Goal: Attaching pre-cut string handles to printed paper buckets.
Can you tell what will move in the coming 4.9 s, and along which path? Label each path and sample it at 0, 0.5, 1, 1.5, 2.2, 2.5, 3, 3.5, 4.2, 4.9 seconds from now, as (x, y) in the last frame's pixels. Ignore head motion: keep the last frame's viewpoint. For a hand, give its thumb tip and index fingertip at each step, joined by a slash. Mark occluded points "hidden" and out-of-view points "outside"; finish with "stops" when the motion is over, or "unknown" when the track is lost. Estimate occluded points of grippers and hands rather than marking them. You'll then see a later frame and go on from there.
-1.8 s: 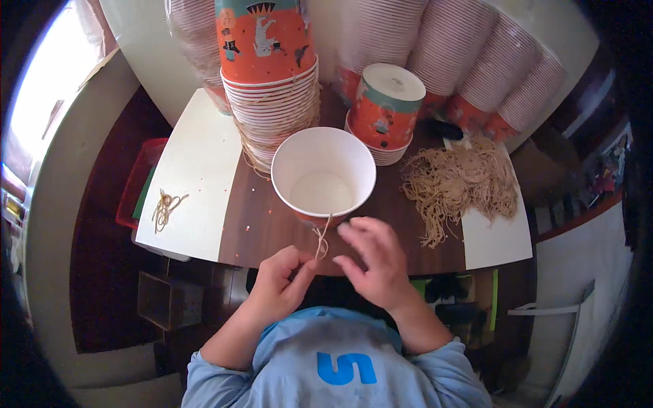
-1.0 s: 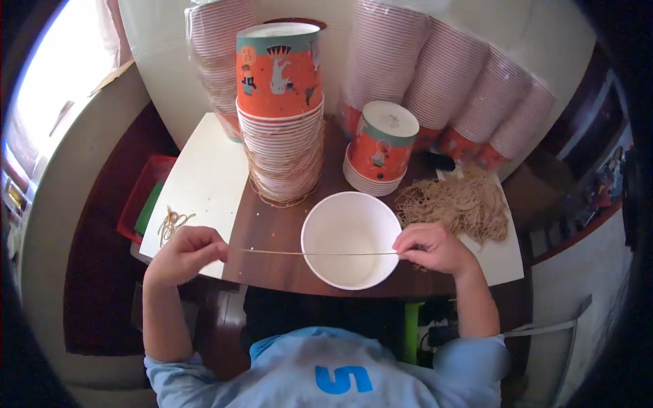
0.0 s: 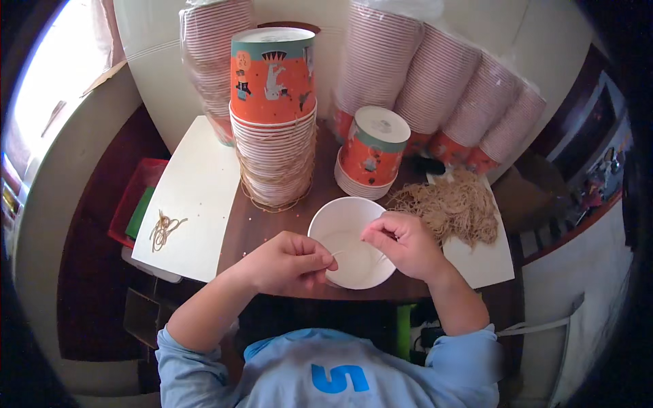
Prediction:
orange printed paper bucket with white interior: (352, 243) (352, 243) (345, 249) (348, 269) (350, 269) (351, 273) (346, 271) (346, 271) (349, 264) (365, 236)
tan string handle: (352, 248) (353, 276) (374, 251) (365, 278) (372, 283) (365, 282) (361, 283) (372, 278) (375, 267) (396, 227)
left hand: (328, 260)/(334, 269) (330, 292)/(332, 284) (310, 225)/(308, 218) (307, 238)/(321, 224) (311, 238)/(320, 229) (320, 237)/(321, 236) (323, 236)/(314, 235) (320, 236)/(314, 235) (322, 237)/(308, 233) (299, 241)/(303, 245)
right hand: (368, 236)/(365, 236) (339, 289)/(331, 274) (367, 220)/(368, 217) (383, 242)/(386, 238) (392, 243)/(394, 240) (390, 245)/(391, 243) (382, 247)/(386, 248) (383, 247)/(386, 246) (380, 233)/(383, 234) (337, 243)/(338, 239)

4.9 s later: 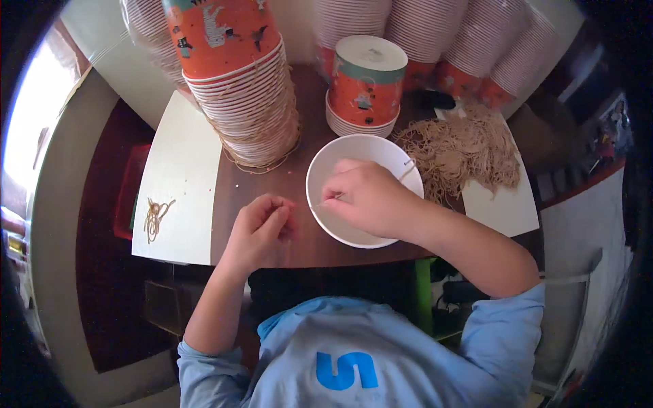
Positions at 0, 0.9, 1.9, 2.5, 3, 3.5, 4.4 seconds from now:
tan string handle: (402, 175) (412, 163) (407, 173) (399, 179) (399, 180) (400, 178) (396, 182)
left hand: (286, 206)/(294, 209) (304, 220)/(308, 221) (314, 228)/(320, 218) (299, 233)/(300, 220) (309, 234)/(308, 221) stops
right hand: (330, 203)/(332, 198) (347, 211)/(346, 208) (335, 218)/(334, 214) (329, 216)/(328, 218) stops

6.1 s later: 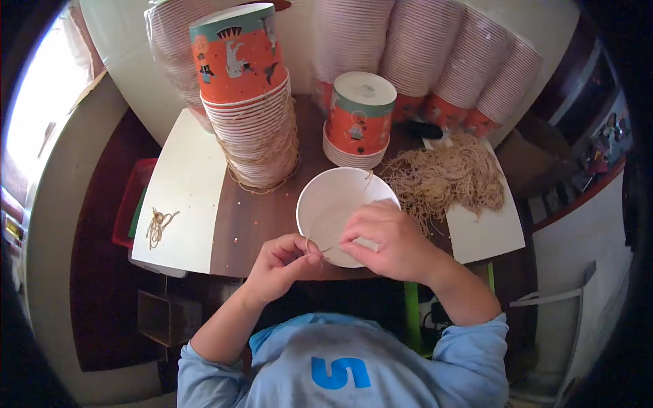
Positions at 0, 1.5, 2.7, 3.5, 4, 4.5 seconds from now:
orange printed paper bucket with white interior: (347, 215) (296, 200) stops
tan string handle: (331, 248) (295, 240) (294, 230) (291, 231) (291, 232) (292, 238)
left hand: (315, 258)/(318, 256) (302, 264)/(295, 262) (297, 258)/(295, 256) (310, 265)/(304, 250) (302, 258)/(301, 256) (302, 265)/(301, 262)
right hand: (348, 244)/(351, 237) (321, 252)/(307, 252) (323, 249)/(323, 244) (314, 253)/(307, 253) (321, 250)/(322, 248) (323, 256)/(326, 247)

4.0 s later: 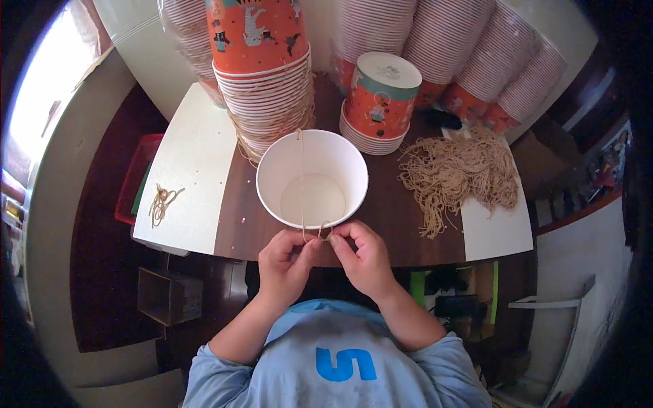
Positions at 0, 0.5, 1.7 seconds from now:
orange printed paper bucket with white interior: (311, 181) (311, 181) (335, 174)
tan string handle: (303, 214) (305, 221) (286, 216)
left hand: (314, 243)/(312, 240) (314, 251)/(313, 247) (267, 238)/(270, 244)
right hand: (334, 236)/(334, 234) (336, 242)/(340, 233) (366, 161)/(372, 142)

